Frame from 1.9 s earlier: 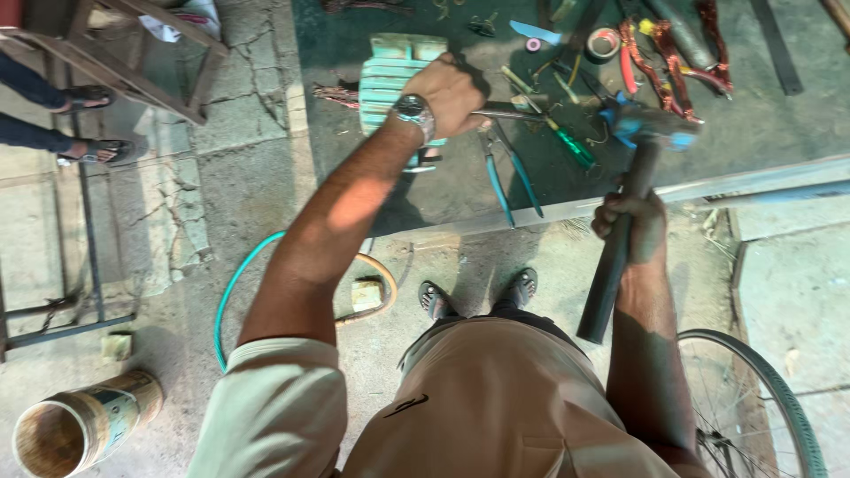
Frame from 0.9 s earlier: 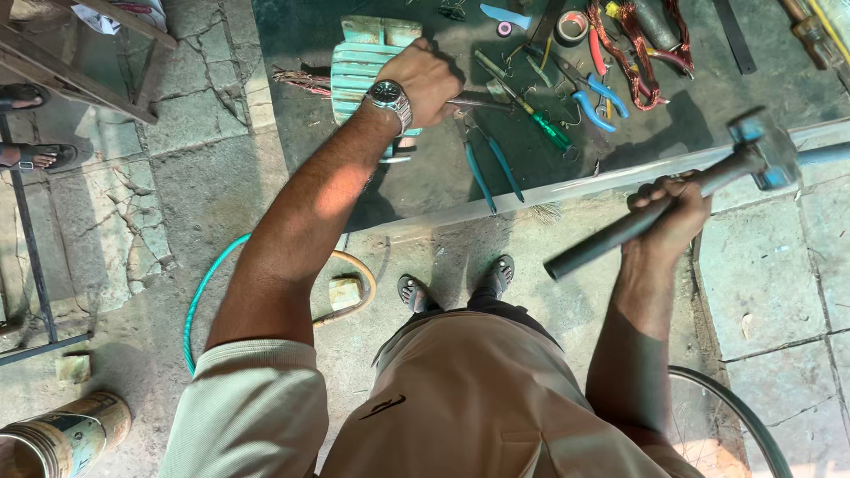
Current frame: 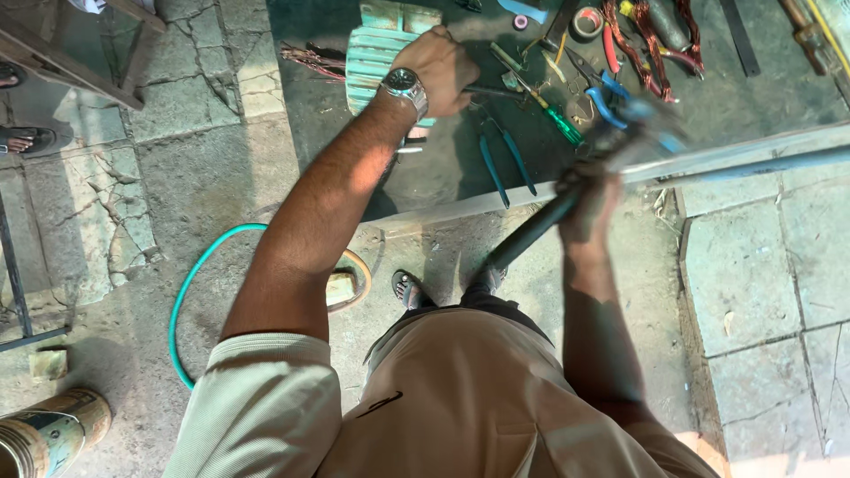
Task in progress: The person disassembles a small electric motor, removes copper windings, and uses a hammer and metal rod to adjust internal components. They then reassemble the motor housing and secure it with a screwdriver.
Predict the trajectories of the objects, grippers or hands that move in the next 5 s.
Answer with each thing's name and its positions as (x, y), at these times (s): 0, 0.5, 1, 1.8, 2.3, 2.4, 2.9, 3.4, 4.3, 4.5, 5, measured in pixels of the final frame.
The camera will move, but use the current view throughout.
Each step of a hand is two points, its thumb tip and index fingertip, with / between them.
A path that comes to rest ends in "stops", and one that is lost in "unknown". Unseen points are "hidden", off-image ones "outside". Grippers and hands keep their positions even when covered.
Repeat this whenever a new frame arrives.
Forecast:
hammer with blue head: (591, 175) (600, 180) (537, 164) (548, 161) (547, 156) (555, 154) (547, 153) (539, 155) (534, 156) (535, 157) (550, 165)
teal finned motor housing: (382, 66) (377, 60) (376, 64) (381, 69) (389, 65) (385, 65) (385, 69) (390, 72) (392, 74) (387, 69) (285, 105)
ribbed metal rod: (481, 90) (472, 88) (470, 95) (479, 98) (489, 79) (485, 71) (485, 79) (486, 88) (335, 94) (328, 91) (217, 119)
left hand: (466, 100)/(454, 84) (463, 91)/(462, 81) (469, 101)/(451, 80) (462, 104)/(455, 92) (462, 89)/(453, 79) (462, 90)/(455, 76) (471, 96)/(467, 85) (477, 101)/(476, 88) (474, 104)/(482, 84) (471, 101)/(496, 71) (462, 114)/(466, 75)
right hand: (588, 164)/(596, 158) (587, 177)/(598, 160) (524, 177)/(528, 158) (530, 172)/(532, 152) (527, 168)/(531, 152) (532, 168)/(535, 151) (536, 168)/(537, 151) (532, 169)/(535, 151) (527, 170)/(530, 153) (528, 172)/(531, 155) (543, 178)/(546, 158)

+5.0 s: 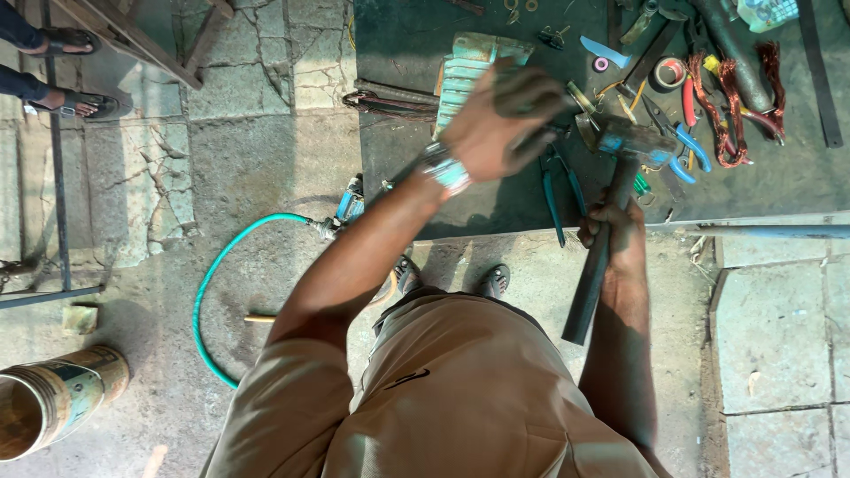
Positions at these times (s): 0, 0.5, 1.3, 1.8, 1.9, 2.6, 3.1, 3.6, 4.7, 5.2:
hammer with blue head: (615, 202) (672, 218) (764, 230) (720, 202) (728, 208) stops
dark copper winding bundle: (388, 105) (391, 121) (309, 231) (351, 245) (371, 240) (365, 247) (355, 257) (322, 248) (307, 252) (292, 273)
left hand: (534, 138)/(545, 101) (372, 134)/(369, 120) (304, 251)/(296, 254) (350, 259)/(356, 265) (359, 254)/(375, 255) (357, 249)/(384, 271) (337, 243)/(378, 225) (343, 259)/(361, 262) (341, 265)/(360, 257) (345, 273)/(361, 275)
right hand: (597, 210)/(602, 191) (647, 236)/(653, 218) (765, 212)/(778, 214) (747, 118)/(738, 112) (615, 160)/(609, 149) (428, 231)/(420, 230) (417, 213)/(410, 215) (396, 220)/(385, 220) (371, 241)/(352, 208) (363, 229)/(354, 217)

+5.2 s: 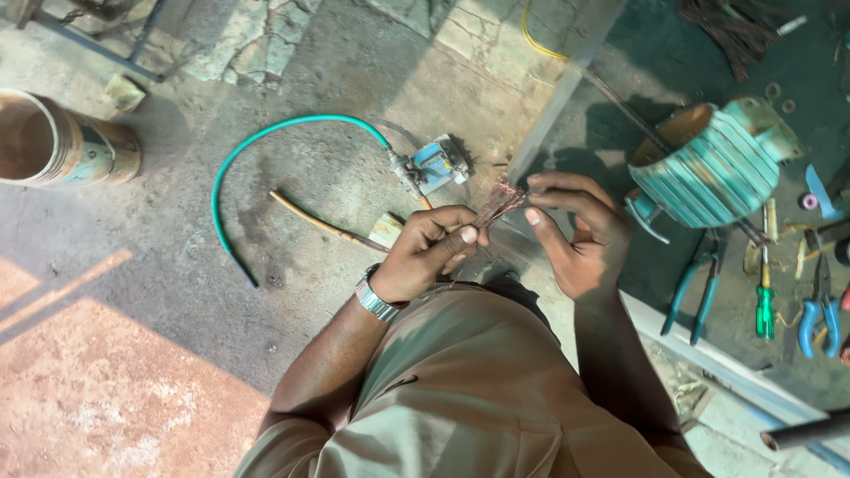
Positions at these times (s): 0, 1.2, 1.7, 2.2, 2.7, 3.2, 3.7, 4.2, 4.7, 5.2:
dark copper winding bundle: (494, 212) (447, 248) (472, 264) (454, 281) (455, 255) (413, 291) (411, 269) (423, 269) (447, 237) (451, 236)
left hand: (475, 234)/(482, 245) (447, 268)/(457, 273) (470, 285)/(472, 286) (489, 304)/(485, 297) (453, 276)/(459, 280) (467, 282)/(463, 264) (467, 303)/(463, 274) (478, 307)/(483, 276) (451, 258)/(449, 246) (460, 264)/(457, 250)
right hand: (533, 214)/(538, 200) (497, 254)/(501, 249) (511, 263)/(515, 255) (492, 256)/(497, 247) (481, 260)/(484, 255) (471, 263)/(469, 258) (475, 261)/(471, 252) (482, 259)/(473, 257) (472, 266)/(469, 253) (474, 254)/(468, 248)

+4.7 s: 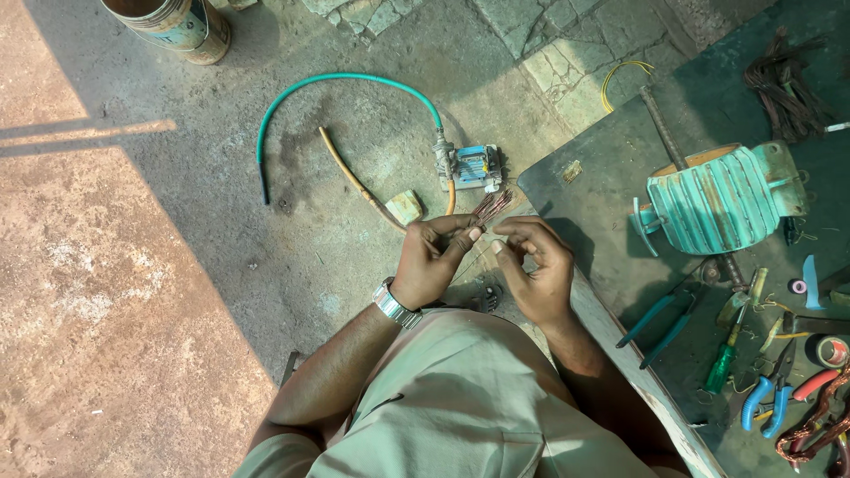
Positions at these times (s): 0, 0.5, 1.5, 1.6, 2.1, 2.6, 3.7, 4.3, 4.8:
dark copper winding bundle: (485, 212) (489, 214) (453, 236) (456, 237) (498, 182) (583, 278) (688, 461) (693, 424) (679, 405)
bright U-shaped copper winding bundle: (817, 425) (817, 425) (817, 425) (817, 425) (817, 425) (817, 425) (817, 425) (817, 425) outside
reddish copper winding bundle: (849, 452) (849, 452) (849, 452) (849, 452) (849, 452) (849, 452) (849, 452) outside hidden
left hand: (479, 234)/(480, 225) (486, 240)/(488, 228) (477, 293)/(490, 276) (483, 292)/(490, 277) (487, 177)/(507, 191) (594, 236)/(567, 253) outside (717, 457)/(720, 428) (709, 439)/(710, 406)
right hand: (496, 246)/(500, 232) (500, 240)/(498, 233) (510, 284)/(513, 273) (507, 283)/(510, 269) (592, 265)/(598, 248) (545, 317)/(542, 290) outside/(645, 458) outside (766, 474)/(803, 477)

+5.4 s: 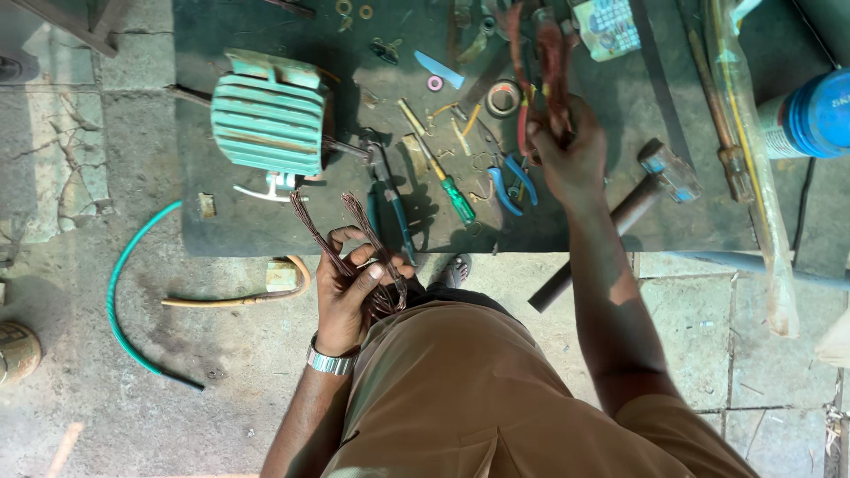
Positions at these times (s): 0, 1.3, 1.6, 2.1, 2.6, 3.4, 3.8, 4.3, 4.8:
teal finned motor housing: (270, 119) (270, 119) (270, 119) (270, 119) (270, 119) (270, 119) (270, 119) (270, 119) (283, 134)
dark copper winding bundle: (361, 252) (490, 207) (653, 147) (658, 91) stops
green-handled screwdriver: (442, 173) (442, 173) (442, 173) (442, 173) (484, 150) (563, 95) (609, 139) (486, 147) (373, 130)
teal-handled pincers: (385, 197) (385, 197) (385, 197) (389, 189) (444, 151) (534, 117) (533, 126) (499, 117) (499, 117)
blue-handled pliers: (506, 174) (506, 174) (506, 174) (497, 162) (521, 139) (593, 71) (587, 61) stops
red and yellow pliers: (526, 109) (526, 109) (526, 109) (526, 109) (526, 109) (596, 29) (588, 13) stops
dark red-handled cutters: (566, 158) (566, 158) (566, 158) (566, 158) (570, 150) (630, 87) (622, 72) stops
black tape roll: (503, 98) (503, 98) (503, 98) (503, 98) (503, 98) (568, 4) outside stops
left hand: (379, 268)/(364, 238) (509, 269)/(485, 171) (477, 257)/(464, 199) (416, 223)/(372, 188) (477, 196)/(467, 153) (527, 148)/(543, 92) (525, 172)/(536, 115) (227, 148)/(195, 118) (293, 88)/(273, 53)
right hand: (532, 135)/(540, 116) (494, 238)/(533, 165) (628, 174)/(695, 126) (487, 197)/(500, 155) (523, 164)/(522, 126) (565, 131)/(587, 102) (627, 139)/(620, 121) (453, 182)/(449, 179) (342, 148)/(343, 153)

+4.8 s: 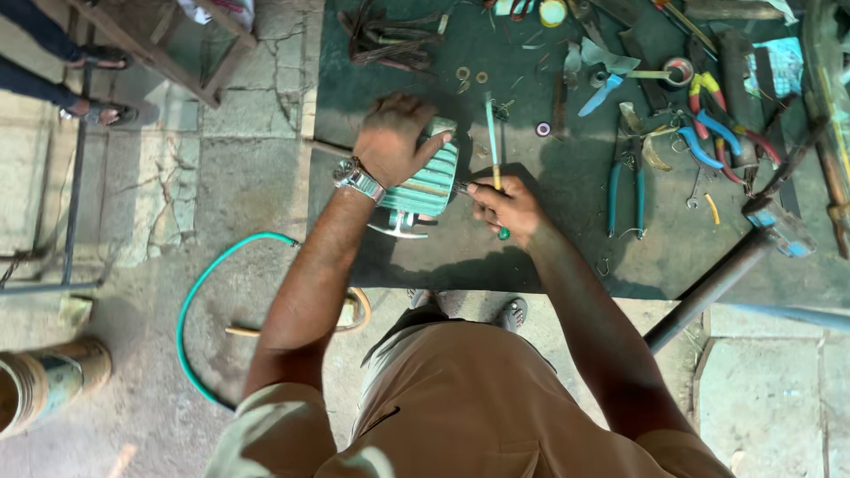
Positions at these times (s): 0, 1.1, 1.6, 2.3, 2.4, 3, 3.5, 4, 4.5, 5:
teal finned motor housing: (418, 173) (411, 192) (428, 197) (451, 185) (451, 176) (458, 170) (455, 172) (452, 174) (459, 185) (459, 181)
ribbed metal rod: (462, 187) (674, 154) (643, 130) (649, 123) stops
green-handled screwdriver: (495, 173) (774, 249) (687, 175) (534, 237) (533, 230) (515, 200) (503, 201) (501, 189) (478, 236) (507, 208)
left hand: (448, 133)/(434, 103) (388, 138)/(394, 123) (388, 189)/(406, 153) (456, 153)/(450, 128) (446, 154)/(447, 128) (432, 154)/(454, 122) (435, 147)/(465, 121) (428, 150)/(457, 123) (440, 167)/(470, 144) (449, 158)/(466, 135)
right hand: (472, 187)/(470, 192) (733, 229)/(710, 231) (661, 198)/(670, 183) (540, 260)/(536, 229) (543, 258)/(538, 226) (542, 236)/(524, 204) (540, 246)/(516, 203) (539, 227)/(512, 194) (511, 249)/(490, 227) (556, 245)/(527, 210)

